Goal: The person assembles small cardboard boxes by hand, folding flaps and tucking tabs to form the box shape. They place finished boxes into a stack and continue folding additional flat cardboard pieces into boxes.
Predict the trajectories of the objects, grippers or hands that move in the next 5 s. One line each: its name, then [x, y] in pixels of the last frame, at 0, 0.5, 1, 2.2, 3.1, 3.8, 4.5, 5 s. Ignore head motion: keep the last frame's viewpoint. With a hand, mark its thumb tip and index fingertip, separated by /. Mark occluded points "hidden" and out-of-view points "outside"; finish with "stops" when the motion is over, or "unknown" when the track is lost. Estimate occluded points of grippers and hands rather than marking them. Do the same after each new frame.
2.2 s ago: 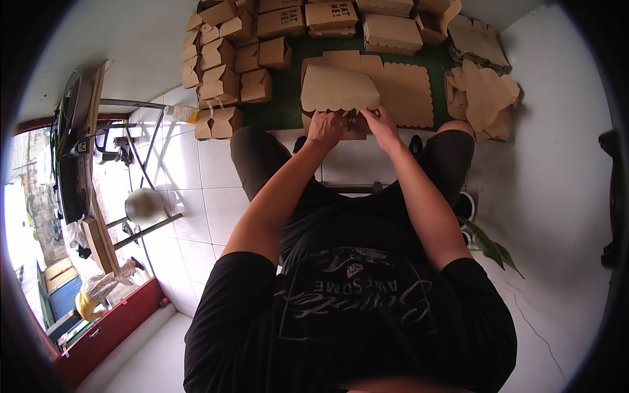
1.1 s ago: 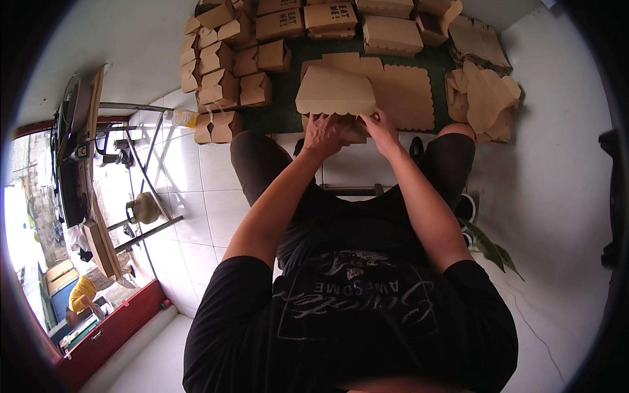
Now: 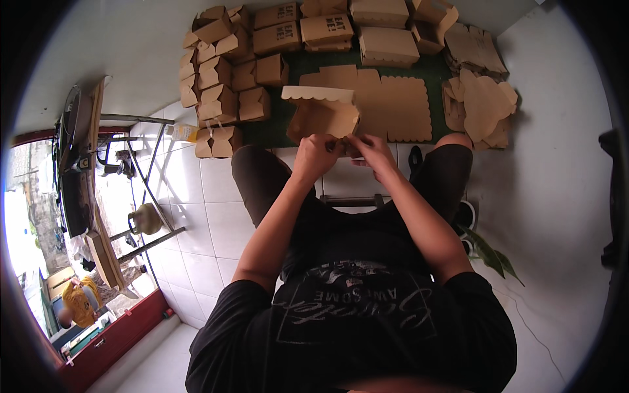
scalloped-lid kraft cardboard box: [322, 116] [325, 116] [330, 122] [334, 116] [326, 116] [325, 114] [333, 113] [333, 123]
left hand: [342, 145]/[335, 140] [347, 151]/[341, 139] [349, 140]/[345, 135] [351, 126]/[350, 121] [352, 124]/[350, 118] [353, 122]/[352, 116] [354, 125]/[353, 120] [356, 131]/[358, 130]
right hand: [349, 135]/[348, 143] [354, 129]/[354, 139] [352, 132]/[358, 137] [367, 124]/[373, 125] [358, 133]/[367, 123] [364, 123]/[371, 119] [362, 118]/[370, 119] [367, 128]/[372, 127]

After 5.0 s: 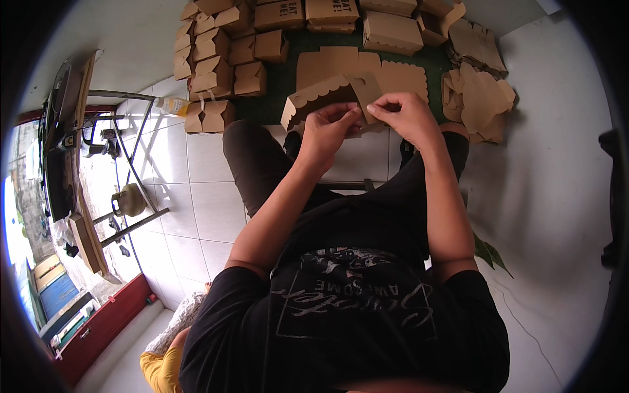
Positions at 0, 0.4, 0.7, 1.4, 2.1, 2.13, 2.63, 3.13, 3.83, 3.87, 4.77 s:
scalloped-lid kraft cardboard box: [334, 100] [334, 95] [334, 93] [336, 84] [338, 81] [338, 81] [351, 61] [360, 63] [373, 56] [373, 56] [364, 65]
left hand: [357, 110]/[358, 109] [360, 105]/[358, 101] [357, 103]/[355, 98] [350, 96]/[357, 91] [349, 107]/[343, 85] [349, 108]/[344, 84] [346, 120]/[353, 93] [345, 117]/[351, 108] [345, 111]/[355, 99] [345, 111]/[356, 100] [345, 114]/[349, 114]
right hand: [368, 107]/[373, 108] [368, 104]/[373, 105] [363, 103]/[370, 101] [361, 96]/[376, 71] [373, 97]/[382, 74] [372, 99]/[378, 78] [368, 116]/[364, 104] [373, 118]/[367, 109] [377, 112]/[364, 104] [378, 111]/[364, 104] [376, 117]/[365, 106]

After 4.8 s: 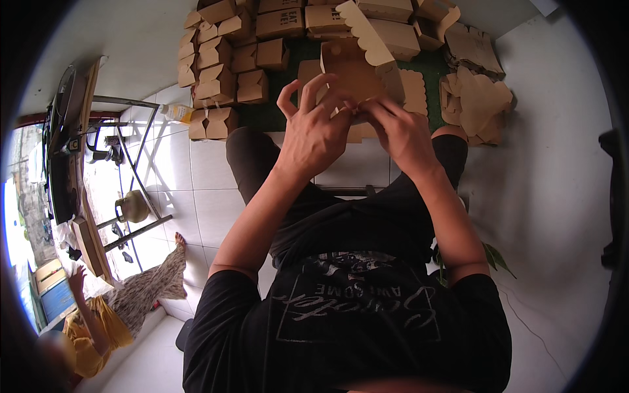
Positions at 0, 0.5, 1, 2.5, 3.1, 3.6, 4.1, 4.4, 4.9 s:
scalloped-lid kraft cardboard box: [362, 71] [360, 84] [361, 93] [343, 86] [346, 81] [345, 80] [344, 88] [344, 80] [344, 92]
left hand: [345, 119]/[348, 119] [341, 124]/[345, 119] [342, 133]/[349, 123] [281, 99]/[316, 87] [298, 116]/[319, 94] [301, 129]/[317, 104] stops
right hand: [375, 121]/[364, 110] [376, 127]/[367, 113] [376, 127]/[364, 121] [398, 116]/[406, 101] [397, 88]/[395, 81] [399, 78]/[400, 66] [399, 87]/[406, 57] [396, 83]/[408, 54] [397, 91]/[400, 59]

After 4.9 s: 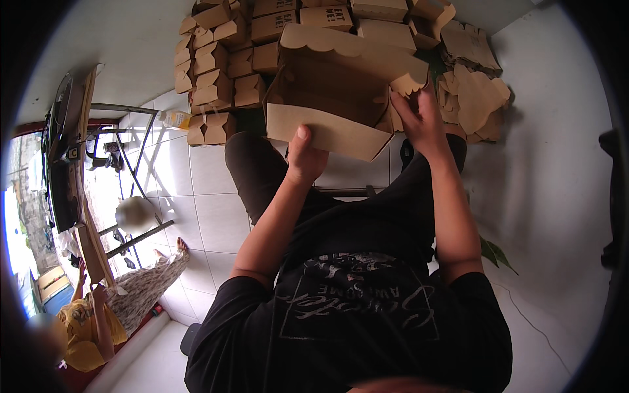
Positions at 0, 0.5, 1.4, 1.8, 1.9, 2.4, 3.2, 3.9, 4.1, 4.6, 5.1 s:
scalloped-lid kraft cardboard box: [341, 94] [344, 95] [348, 112] [352, 113] [354, 115] [345, 110] [349, 94] [346, 90] [342, 92] [341, 91] [327, 97]
left hand: [294, 131]/[314, 105] [298, 129]/[315, 104] [329, 145]/[300, 86] [330, 151]/[305, 91] [332, 152]/[307, 90] [323, 125]/[298, 79] [309, 120]/[295, 93] [295, 118]/[303, 98] [292, 115]/[303, 99] [285, 116]/[307, 101] [280, 112]/[302, 96]
right hand: [393, 92]/[396, 60] [397, 104]/[396, 63] [397, 93]/[396, 60] [412, 66]/[406, 41] [408, 67]/[401, 38] [377, 132]/[380, 65] [392, 102]/[412, 71] [393, 99]/[401, 76] [390, 101]/[400, 74] [390, 100]/[402, 72] [380, 110]/[384, 83]

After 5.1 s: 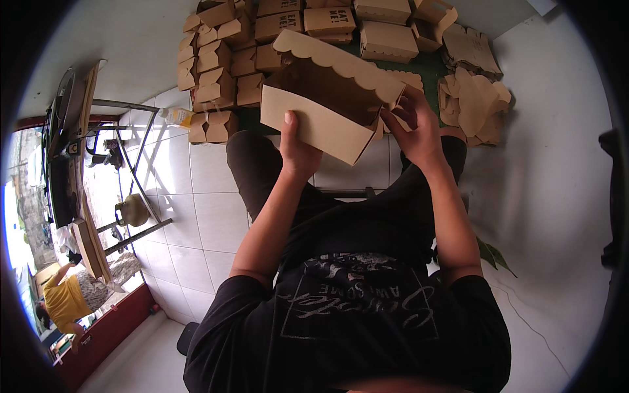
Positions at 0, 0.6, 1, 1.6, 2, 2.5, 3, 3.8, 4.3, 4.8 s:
scalloped-lid kraft cardboard box: [330, 98] [328, 107] [329, 109] [330, 106] [328, 103] [329, 104] [323, 103] [349, 122] [353, 122] [359, 113]
left hand: [283, 112]/[304, 97] [293, 99]/[313, 89] [295, 96]/[321, 89] [301, 95]/[326, 91] [322, 103]/[335, 94] [323, 102]/[340, 95] [322, 105]/[330, 93] [356, 135]/[306, 91] [344, 156]/[327, 93] [352, 122]/[330, 84]
right hand: [382, 113]/[387, 85] [377, 126]/[378, 94] [375, 122]/[375, 93] [370, 128]/[364, 117] [370, 128]/[364, 113] [374, 124]/[361, 111] [374, 125]/[366, 103] [382, 126]/[365, 93] [380, 146]/[368, 86] [351, 156]/[359, 94]

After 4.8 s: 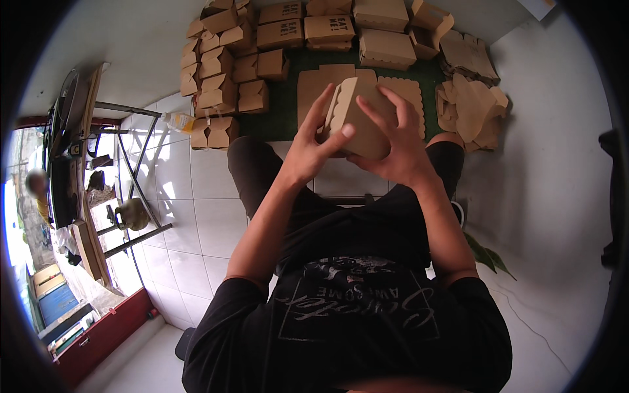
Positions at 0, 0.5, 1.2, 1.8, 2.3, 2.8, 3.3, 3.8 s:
scalloped-lid kraft cardboard box: [358, 118] [349, 114] [356, 96] [429, 63] [435, 64] [411, 43] stops
closed kraft cardboard box: [387, 49] [387, 49] [387, 49] [387, 49] [386, 45] [375, 44] [372, 44] [370, 44]
left hand: [351, 127]/[330, 90] [316, 115]/[299, 89] [326, 95]/[314, 79] [366, 69]/[373, 46] [357, 62]/[374, 53] [363, 65]/[365, 44] [366, 64]/[365, 41] [372, 66]/[363, 43]
right hand: [351, 160]/[358, 99] [397, 111]/[398, 87] [398, 96]/[391, 89] [460, 81]/[447, 78] [462, 86]/[448, 82] [445, 59]/[434, 60] [440, 55]/[433, 56] [439, 55]/[432, 56]

